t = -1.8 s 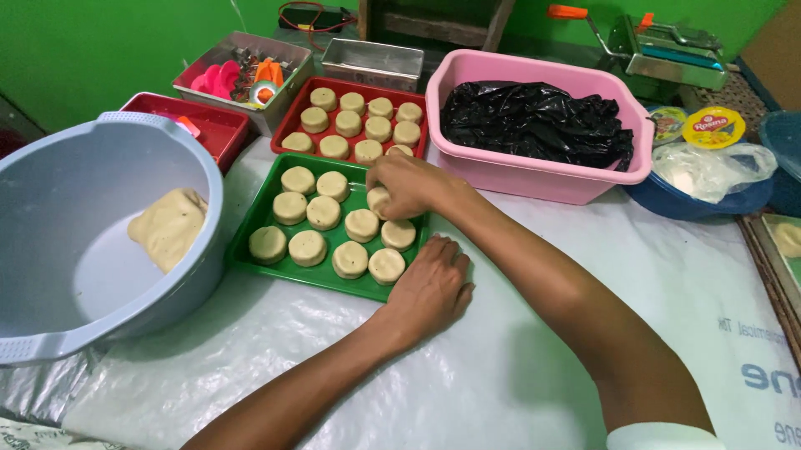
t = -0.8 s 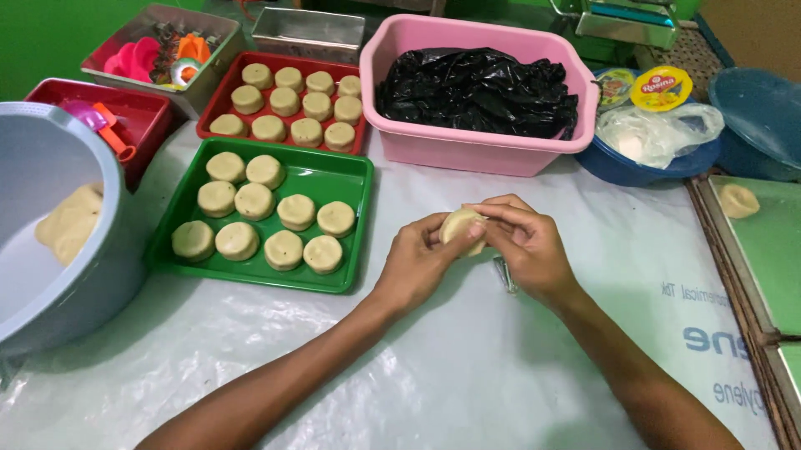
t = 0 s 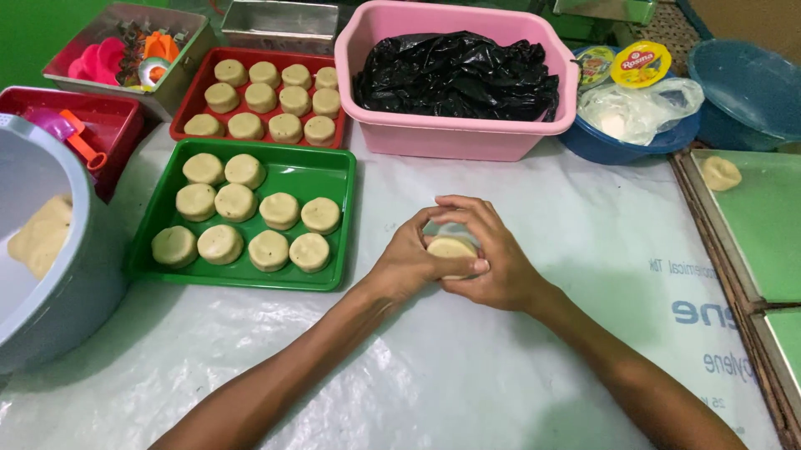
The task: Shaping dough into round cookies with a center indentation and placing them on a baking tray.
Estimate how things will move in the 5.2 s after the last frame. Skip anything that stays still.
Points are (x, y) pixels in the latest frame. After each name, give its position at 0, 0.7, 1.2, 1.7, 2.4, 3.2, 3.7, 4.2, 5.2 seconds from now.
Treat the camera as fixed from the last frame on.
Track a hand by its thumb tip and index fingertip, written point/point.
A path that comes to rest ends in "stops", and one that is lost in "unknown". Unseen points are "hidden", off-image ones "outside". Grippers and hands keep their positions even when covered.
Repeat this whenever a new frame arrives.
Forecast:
round dough piece: (452, 255) (468, 250) (473, 253) (452, 242) (438, 255) (432, 251) (452, 237) (443, 240) (444, 245)
metal piping nozzle: (493, 260) (493, 260) (493, 260) (493, 260) (493, 260) (493, 260) (493, 260) (493, 260) (473, 236)
left hand: (476, 267)/(458, 215) (478, 282)/(470, 222) (472, 249)/(466, 223) (475, 272)/(465, 244) (472, 275)/(459, 272) (432, 217)/(444, 225) (459, 244)/(433, 205) (450, 265)/(450, 222) (457, 267)/(440, 229)
right hand: (435, 280)/(432, 221) (442, 270)/(440, 217) (439, 266)/(461, 237) (450, 260)/(449, 228) (436, 278)/(436, 241) (433, 277)/(433, 219) (444, 261)/(454, 219) (490, 248)/(501, 239) (472, 237)/(470, 220)

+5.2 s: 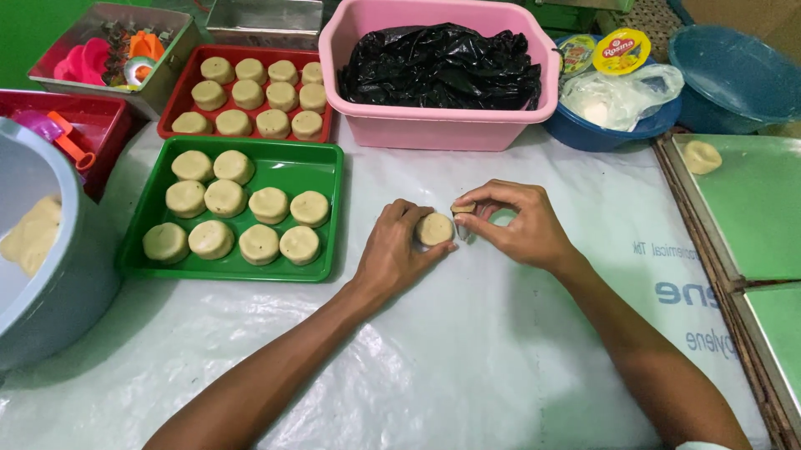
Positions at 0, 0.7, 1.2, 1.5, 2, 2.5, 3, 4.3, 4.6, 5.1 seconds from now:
metal piping nozzle: (462, 219) (447, 212) (445, 215) (441, 215) (435, 215) (430, 219) stops
right hand: (460, 220)/(458, 203) (449, 220)/(443, 196) (447, 224)/(440, 201) (445, 222)/(437, 201) (447, 218)/(439, 208) (451, 222)/(434, 223) (441, 227)/(439, 227) (439, 223)/(441, 213) (437, 223)/(445, 209) (442, 230)/(440, 220)

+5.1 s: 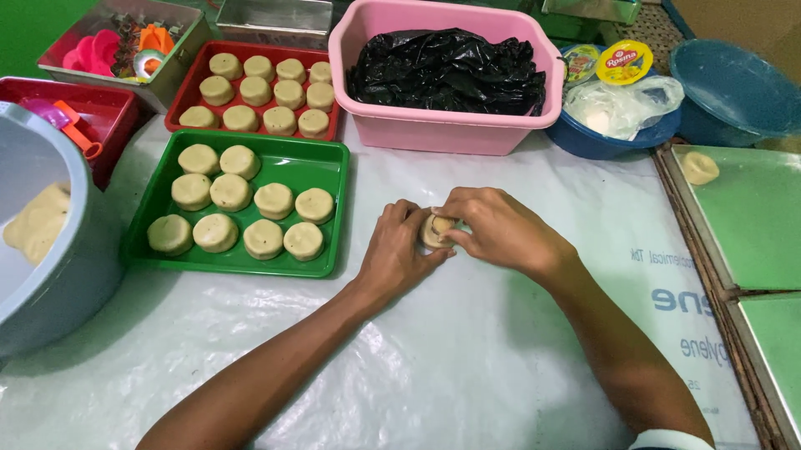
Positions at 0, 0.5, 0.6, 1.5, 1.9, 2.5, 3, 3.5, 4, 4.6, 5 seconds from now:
metal piping nozzle: (442, 225) (443, 221) (443, 222) (439, 227) (442, 224) (441, 225) (442, 225) (445, 225) (443, 223) (474, 185) (460, 194)
left hand: (444, 254)/(432, 218) (445, 258)/(431, 217) (444, 256)/(431, 218) (445, 253)/(431, 219) (445, 257)/(431, 216) (447, 256)/(433, 215) (446, 251)/(430, 218) (448, 256)/(432, 216) (449, 260)/(431, 211) (453, 258)/(453, 213) (451, 257)/(455, 215)
right hand: (451, 235)/(448, 225) (443, 235)/(443, 209) (448, 238)/(440, 215) (452, 237)/(441, 225) (442, 233)/(455, 219) (448, 236)/(449, 224) (448, 248)/(436, 220) (446, 236)/(453, 220) (450, 235)/(451, 223) (488, 175)/(485, 172) (471, 183)/(464, 186)

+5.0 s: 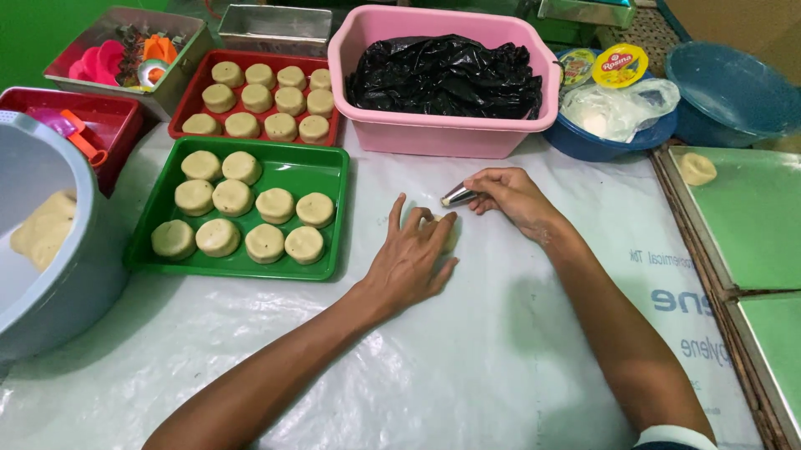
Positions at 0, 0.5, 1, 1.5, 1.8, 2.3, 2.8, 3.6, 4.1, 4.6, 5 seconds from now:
round dough piece: (444, 239) (444, 239) (444, 238) (438, 234) (434, 232) (428, 228) (432, 230) (441, 233) (435, 235) (440, 234) (440, 213)
metal piping nozzle: (459, 195) (457, 198) (455, 199) (459, 196) (455, 197) (455, 196) (456, 197) (474, 212) (475, 223) stops
left hand: (450, 257)/(454, 215) (450, 258)/(452, 214) (450, 252)/(452, 219) (475, 280)/(457, 217) (475, 289)/(459, 222) (476, 291)/(459, 221) (474, 288)/(457, 219) (453, 240)/(430, 203) (432, 232)/(425, 223) (437, 236)/(425, 197) (428, 221)/(415, 188)
right hand: (469, 184)/(463, 187) (468, 187)/(460, 188) (466, 188)/(461, 190) (467, 189)/(460, 189) (466, 189)/(462, 189) (465, 190)/(461, 189) (465, 193)/(460, 189) (471, 203)/(464, 198) (453, 222)/(444, 209) (452, 235)/(452, 218) (454, 202)/(445, 189)

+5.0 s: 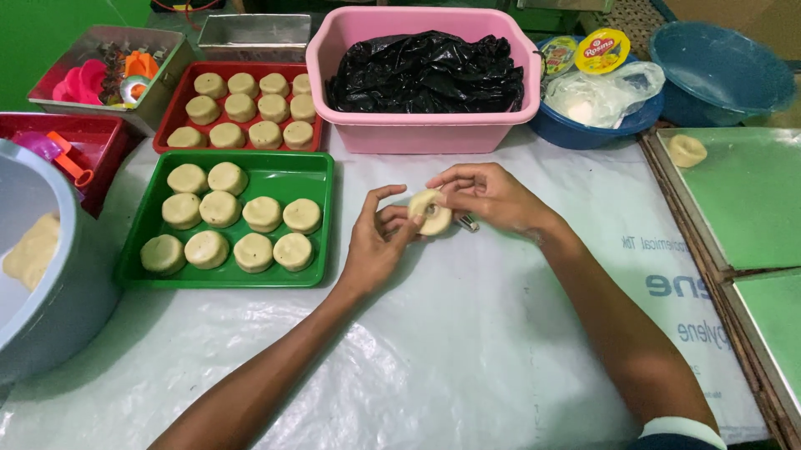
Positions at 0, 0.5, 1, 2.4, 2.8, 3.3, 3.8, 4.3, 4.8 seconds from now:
round dough piece: (429, 212) (449, 191) (656, 128) (749, 154) (732, 156) stops
left hand: (417, 221)/(402, 189) (416, 205)/(399, 183) (588, 249)/(589, 214) (715, 282)/(737, 241) (716, 288)/(732, 247) (649, 340)/(662, 314) (466, 338)/(478, 310) (371, 270)/(359, 242) (357, 275)/(354, 260)
right hand: (440, 200)/(431, 189) (455, 178)/(451, 168) (680, 112)/(658, 100) (776, 142)/(772, 141) (790, 151)/(777, 145) (800, 134)/(798, 161) (556, 188)/(573, 198) (268, 201)/(268, 188) (238, 193)/(206, 181)

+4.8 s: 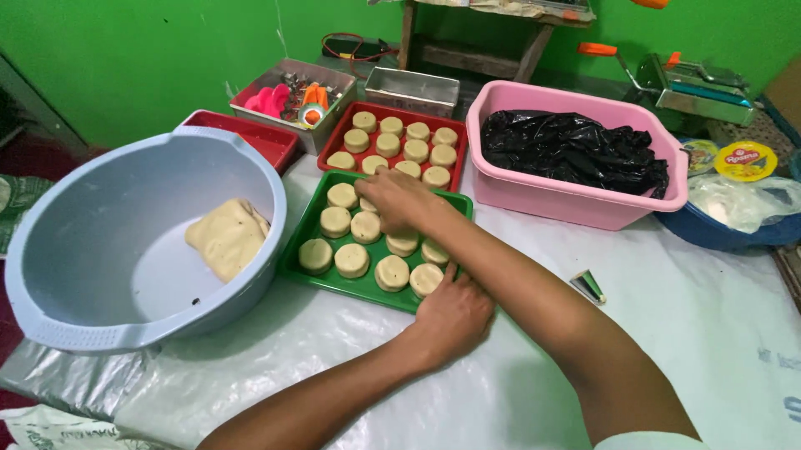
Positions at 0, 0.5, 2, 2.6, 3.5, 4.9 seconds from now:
round dough piece: (370, 202) (375, 208) (557, 285) (568, 307) (582, 312) (558, 301)
left hand: (492, 313)/(486, 298) (484, 303)/(492, 287) (559, 255)/(559, 255) (595, 325)/(569, 259) (603, 334)/(571, 267) (569, 323)/(583, 289)
right hand: (388, 214)/(365, 198) (385, 223)/(376, 206) (573, 302)/(573, 262) (566, 317)/(579, 286) (566, 314)/(580, 301) (593, 291)/(599, 262)

